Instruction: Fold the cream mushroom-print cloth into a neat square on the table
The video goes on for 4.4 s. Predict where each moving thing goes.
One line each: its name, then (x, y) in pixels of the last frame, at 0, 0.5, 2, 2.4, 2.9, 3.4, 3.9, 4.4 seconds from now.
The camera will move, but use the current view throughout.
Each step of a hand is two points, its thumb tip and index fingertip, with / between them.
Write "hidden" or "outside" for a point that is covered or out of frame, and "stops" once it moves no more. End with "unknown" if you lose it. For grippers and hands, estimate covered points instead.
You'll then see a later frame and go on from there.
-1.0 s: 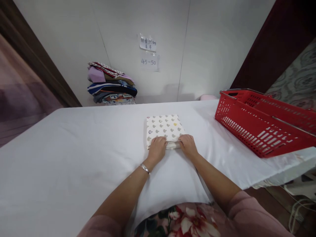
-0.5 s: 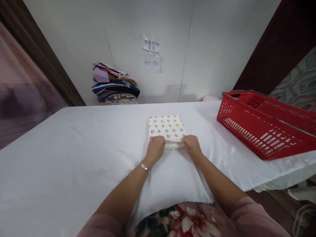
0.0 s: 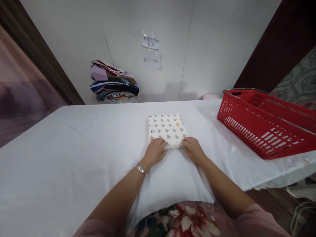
left hand: (165, 149)/(168, 145) (164, 147)/(167, 145) (153, 117)/(148, 116) (153, 116)/(148, 115) (154, 130)/(148, 127) (157, 137)/(158, 134) (164, 139)/(165, 139) (164, 138)/(165, 141)
right hand: (186, 147)/(181, 144) (189, 139)/(183, 138) (175, 114)/(178, 111) (175, 114)/(178, 112) (183, 128)/(187, 124) (185, 135)/(181, 132) (176, 137)/(173, 137) (178, 136)/(175, 138)

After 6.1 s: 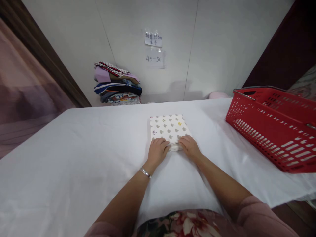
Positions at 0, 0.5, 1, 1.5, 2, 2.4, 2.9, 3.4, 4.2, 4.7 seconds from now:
left hand: (169, 146)/(170, 144) (166, 146)/(171, 145) (171, 146)/(172, 147) (170, 145)/(172, 146) (171, 146)/(172, 143) (169, 146)/(171, 147) (170, 148)/(171, 149) (164, 144)/(162, 149) (171, 151)/(168, 140) (172, 152)/(168, 139)
right hand: (180, 142)/(177, 142) (180, 142)/(177, 143) (179, 143)/(176, 143) (177, 146)/(174, 144) (180, 143)/(177, 143) (181, 145)/(178, 145) (180, 147)/(176, 147) (180, 148)/(176, 147) (178, 142)/(174, 145) (148, 123)/(149, 116)

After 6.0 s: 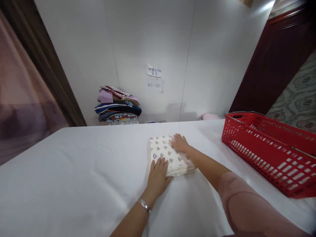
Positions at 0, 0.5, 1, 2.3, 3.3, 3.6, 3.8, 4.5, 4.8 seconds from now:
cream mushroom-print cloth: (170, 154) (169, 155) (171, 155) (183, 161) (183, 160) (186, 160) (185, 160) (181, 159) (180, 160)
left hand: (170, 176)/(169, 162) (170, 176)/(168, 162) (158, 161)/(155, 156) (153, 160)/(152, 152) (153, 153)/(155, 150) (166, 149)/(164, 144) (169, 154)/(166, 147) stops
right hand: (171, 143)/(173, 138) (174, 151)/(175, 144) (187, 153)/(189, 147) (176, 176)/(174, 163) (177, 182)/(172, 171) (177, 182)/(171, 171) (176, 182)/(171, 172) (187, 160)/(186, 152) (196, 155)/(196, 150)

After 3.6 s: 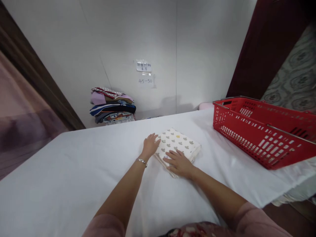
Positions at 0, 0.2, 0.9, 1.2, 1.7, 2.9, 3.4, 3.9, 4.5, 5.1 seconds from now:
cream mushroom-print cloth: (177, 149) (176, 149) (173, 148) (173, 149) (168, 157) stops
left hand: (158, 141)/(157, 137) (162, 145)/(159, 139) (162, 145)/(158, 139) (161, 145)/(159, 139) (165, 150)/(164, 143) unknown
right hand: (168, 168)/(163, 160) (168, 168)/(163, 160) (179, 149)/(178, 142) (187, 143)/(188, 139) (187, 151)/(185, 148) (180, 135)/(177, 134) (180, 137)/(182, 142) (178, 137)/(178, 137) (178, 140)/(180, 137) (173, 153)/(173, 146)

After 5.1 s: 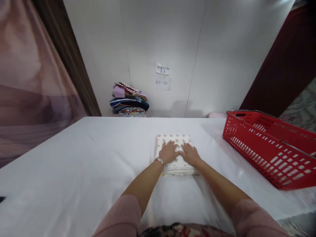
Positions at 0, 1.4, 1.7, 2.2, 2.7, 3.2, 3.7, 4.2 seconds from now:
cream mushroom-print cloth: (176, 153) (182, 151) stops
left hand: (179, 151)/(178, 146) (174, 163)/(171, 159) (161, 153)/(161, 149) (158, 143)/(160, 139) (157, 141)/(159, 138) (167, 143)/(167, 139) (177, 160)/(178, 153) (172, 160)/(168, 152)
right hand: (180, 152)/(181, 146) (175, 155)/(174, 147) (175, 156)/(174, 149) (174, 156)/(174, 149) (174, 155)/(173, 148) (174, 154)/(173, 147) (194, 152)/(193, 147) (198, 151)/(201, 146)

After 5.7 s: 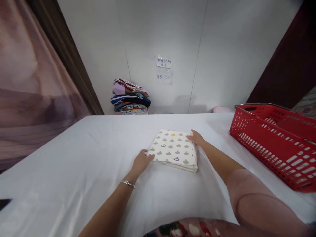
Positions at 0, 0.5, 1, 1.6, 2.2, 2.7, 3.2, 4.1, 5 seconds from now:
left hand: (152, 155)/(148, 152) (164, 154)/(163, 147) (163, 162)/(164, 154) (158, 160)/(166, 155) (155, 161)/(165, 156) (153, 161)/(165, 155) (154, 161)/(165, 155) (160, 162)/(167, 156) (171, 169)/(175, 159)
right hand: (187, 136)/(190, 130) (174, 168)/(174, 153) (185, 166)/(180, 162) (185, 166)/(180, 162) (185, 167)/(180, 162) (189, 163)/(182, 158) (190, 163)/(183, 159) (187, 166)/(181, 161) (188, 168)/(181, 164)

